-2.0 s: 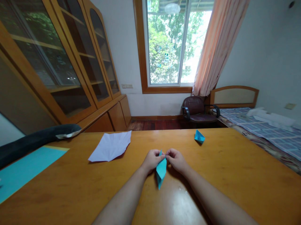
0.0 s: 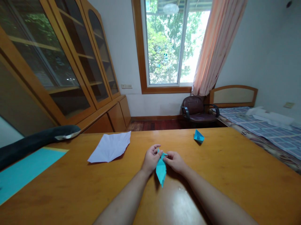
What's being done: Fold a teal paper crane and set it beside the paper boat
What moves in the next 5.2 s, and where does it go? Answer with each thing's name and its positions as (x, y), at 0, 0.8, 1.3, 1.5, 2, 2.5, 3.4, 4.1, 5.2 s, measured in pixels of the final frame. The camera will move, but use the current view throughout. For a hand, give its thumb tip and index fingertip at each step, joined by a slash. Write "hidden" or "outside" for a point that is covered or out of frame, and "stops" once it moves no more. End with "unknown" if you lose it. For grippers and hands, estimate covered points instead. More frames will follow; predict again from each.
teal paper crane: (161, 169) (164, 152) (165, 149) (165, 149) (163, 153) (163, 154) (186, 132) (185, 137) (187, 137)
left hand: (164, 151)/(161, 146) (165, 156)/(162, 149) (167, 152)/(162, 149) (166, 152)/(161, 150) (166, 153)/(161, 149) (164, 152)/(163, 150) (162, 156)/(161, 145) (162, 156)/(161, 145) (164, 157)/(163, 147)
right hand: (162, 158)/(166, 162) (169, 148)/(170, 153) (168, 149)/(170, 155) (167, 150)/(169, 155) (164, 155)/(165, 157) (164, 157)/(163, 160) (187, 132)/(187, 134) (189, 136)/(188, 138) (184, 141)/(185, 136)

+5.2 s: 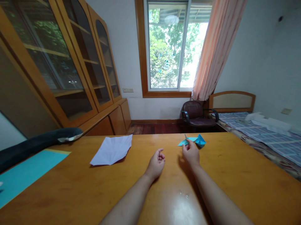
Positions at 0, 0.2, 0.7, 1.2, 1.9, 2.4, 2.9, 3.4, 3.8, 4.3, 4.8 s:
lavender paper sheet: (112, 151) (112, 151) (112, 149) (135, 144) (163, 155) (161, 158) (161, 157) (160, 154) (160, 153) stops
left hand: (165, 161)/(164, 151) (159, 159)/(163, 150) (131, 152)/(123, 147) (145, 157)/(143, 152) (153, 174)/(159, 163) (145, 172)/(151, 159) (149, 166)/(151, 160) (149, 161)/(151, 160) (149, 159)/(152, 157) (149, 158)/(153, 155) (147, 156)/(151, 155)
right hand: (184, 145)/(186, 140) (178, 152)/(177, 148) (177, 152)/(176, 148) (177, 153)/(175, 149) (177, 151)/(174, 150) (175, 160)/(170, 160) (175, 160)/(170, 159) (176, 157)/(171, 156) (178, 160)/(171, 155) (173, 158)/(169, 157) (173, 155)/(170, 157)

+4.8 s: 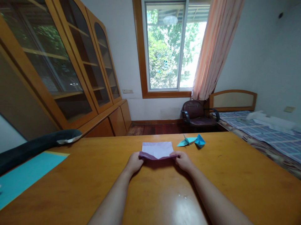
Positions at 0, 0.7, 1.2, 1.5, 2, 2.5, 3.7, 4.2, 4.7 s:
lavender paper sheet: (158, 152) (158, 152) (159, 154) (158, 154) (158, 154) (164, 158) (162, 159) stops
left hand: (146, 157)/(150, 156) (146, 155)/(141, 143) (147, 158)/(146, 149) (148, 159)/(150, 155) (156, 165)/(160, 166) (164, 170)/(166, 172) (162, 167)/(160, 155) unknown
right hand: (172, 156)/(169, 158) (175, 154)/(175, 146) (173, 156)/(170, 154) (172, 158)/(169, 159) (170, 159)/(168, 162) (165, 162)/(161, 162) (164, 163)/(165, 153) (167, 161)/(170, 151) (170, 159)/(175, 151)

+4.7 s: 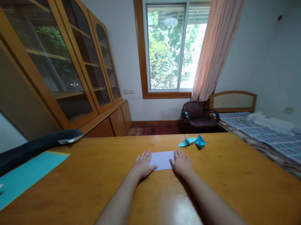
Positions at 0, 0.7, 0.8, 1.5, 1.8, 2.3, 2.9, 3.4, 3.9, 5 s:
lavender paper sheet: (162, 160) (162, 160) (162, 160) (163, 159) (163, 159) (158, 155) (141, 145) (153, 150) (154, 151) (157, 153)
left hand: (156, 166)/(152, 153) (153, 159)/(149, 152) (153, 158)/(149, 152) (155, 158)/(152, 151) (153, 158)/(154, 150) (146, 152)/(147, 147) (144, 153)/(146, 152) (156, 165)/(160, 166) (158, 169)/(162, 167) (159, 164)/(159, 156)

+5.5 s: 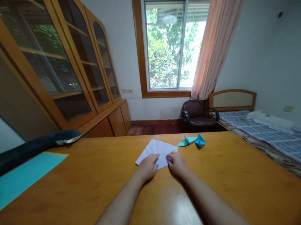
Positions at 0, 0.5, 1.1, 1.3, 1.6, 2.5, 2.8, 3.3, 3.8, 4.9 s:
left hand: (157, 165)/(160, 155) (158, 164)/(162, 163) (156, 163)/(157, 156) (157, 164)/(157, 155) (157, 164)/(157, 155) (159, 179)/(162, 162) (156, 181)/(159, 162) (145, 174)/(154, 163) (152, 163)/(154, 157) (157, 164)/(158, 153)
right hand: (168, 160)/(166, 159) (169, 159)/(166, 160) (162, 172)/(156, 163) (162, 172)/(156, 162) (163, 167)/(161, 157) (165, 165)/(167, 154) stops

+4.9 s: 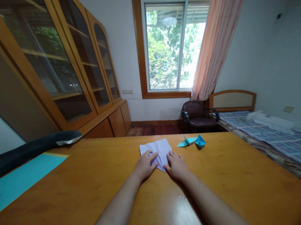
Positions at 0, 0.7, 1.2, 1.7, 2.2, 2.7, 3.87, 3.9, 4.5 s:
left hand: (157, 164)/(158, 153) (159, 165)/(163, 163) (160, 166)/(163, 161) (157, 164)/(160, 157) (159, 165)/(159, 156) (152, 162)/(149, 153) (150, 165)/(157, 155) (150, 166)/(157, 156) (161, 174)/(160, 159)
right hand: (164, 166)/(166, 155) (164, 166)/(165, 155) (164, 165)/(165, 165) (165, 168)/(161, 171) (164, 169)/(158, 170) (166, 170)/(159, 170) (167, 170)/(159, 171) (167, 170)/(159, 171) (165, 168)/(158, 167)

